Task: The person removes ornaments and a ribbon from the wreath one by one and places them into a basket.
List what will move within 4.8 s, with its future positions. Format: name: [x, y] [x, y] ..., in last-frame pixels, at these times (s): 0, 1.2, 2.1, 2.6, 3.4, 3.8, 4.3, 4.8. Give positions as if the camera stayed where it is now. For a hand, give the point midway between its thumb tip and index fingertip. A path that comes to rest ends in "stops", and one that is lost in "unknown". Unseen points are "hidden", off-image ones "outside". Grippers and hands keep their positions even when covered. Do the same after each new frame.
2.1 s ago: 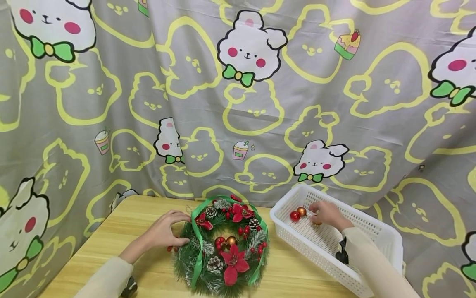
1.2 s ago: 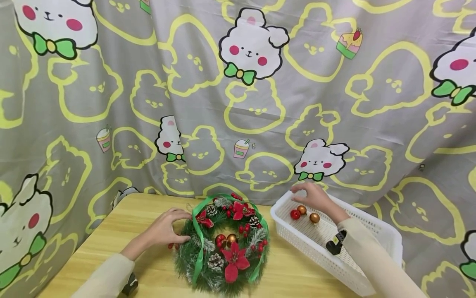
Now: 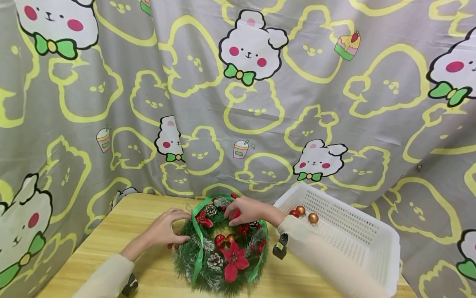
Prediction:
matte gold ball ornament: [231, 239] [230, 239] [228, 235] [232, 228] [236, 221] [239, 218] [233, 216] [230, 216]
right hand: [227, 224] [228, 241] [226, 238] [229, 230] [233, 224] [237, 221] [231, 218] [229, 219]

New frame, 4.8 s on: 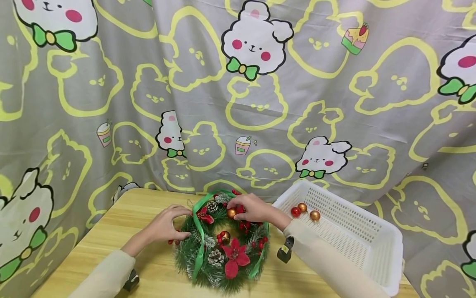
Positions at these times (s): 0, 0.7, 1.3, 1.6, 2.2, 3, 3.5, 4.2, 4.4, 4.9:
matte gold ball ornament: [231, 213] [234, 210] [244, 212] [245, 216] [241, 216] [243, 223] [240, 211] [248, 211] [248, 211] [237, 213]
right hand: [230, 216] [232, 213] [243, 214] [244, 218] [240, 219] [243, 225] [239, 215] [246, 212] [245, 213] [235, 215]

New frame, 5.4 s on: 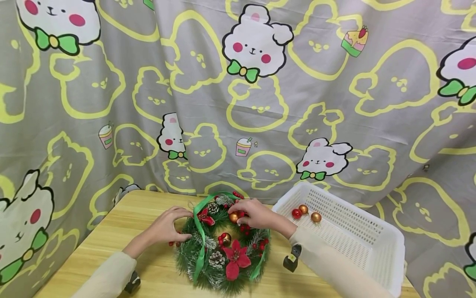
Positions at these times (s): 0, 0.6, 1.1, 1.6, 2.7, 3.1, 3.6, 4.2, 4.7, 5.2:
right hand: [231, 219] [235, 220] [229, 219] [231, 217] [248, 221] [245, 222] [253, 222] [253, 231] [251, 225] [250, 226]

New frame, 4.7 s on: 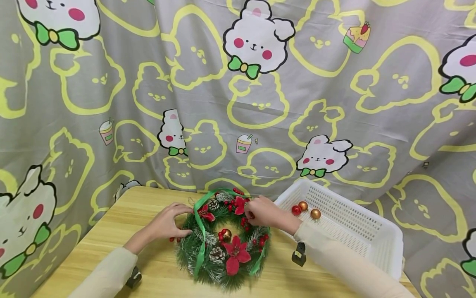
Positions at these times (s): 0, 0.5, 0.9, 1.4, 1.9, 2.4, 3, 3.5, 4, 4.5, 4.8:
right hand: [252, 221] [250, 222] [248, 219] [242, 222] [243, 231] [243, 225] [246, 224] [253, 218] stops

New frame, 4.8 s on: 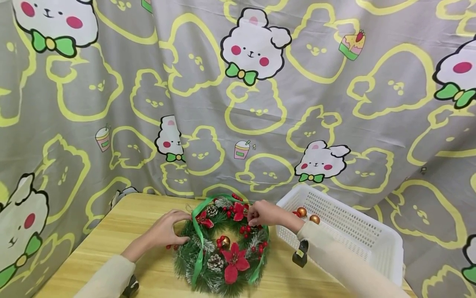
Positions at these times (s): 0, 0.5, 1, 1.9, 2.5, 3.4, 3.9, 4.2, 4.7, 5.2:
matte gold ball ornament: hidden hidden hidden hidden hidden [253, 217] [252, 218] [250, 218] [251, 226] [265, 210]
right hand: [250, 227] [251, 227] [248, 230] [251, 228] [258, 228] [251, 228] [250, 229] [245, 230] [248, 239] [261, 220]

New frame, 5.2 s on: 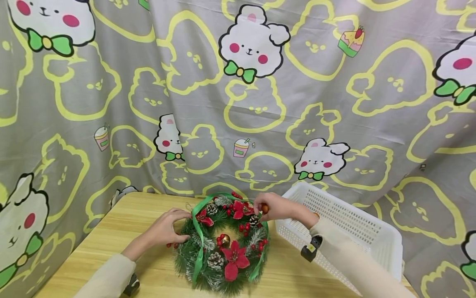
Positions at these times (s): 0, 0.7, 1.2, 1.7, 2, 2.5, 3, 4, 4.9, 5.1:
matte gold ball ornament: [264, 209] [305, 193] [305, 208] [305, 211] [305, 213] [305, 217] stops
shiny gold ball ornament: [224, 240] [224, 240] [224, 240] [224, 240] [224, 240] [224, 240] [224, 240] [223, 239] [228, 229] [228, 226]
right hand: [260, 218] [303, 202] [308, 219] [309, 221] [308, 221] [289, 199] [236, 210] [223, 242] [226, 235] [226, 232]

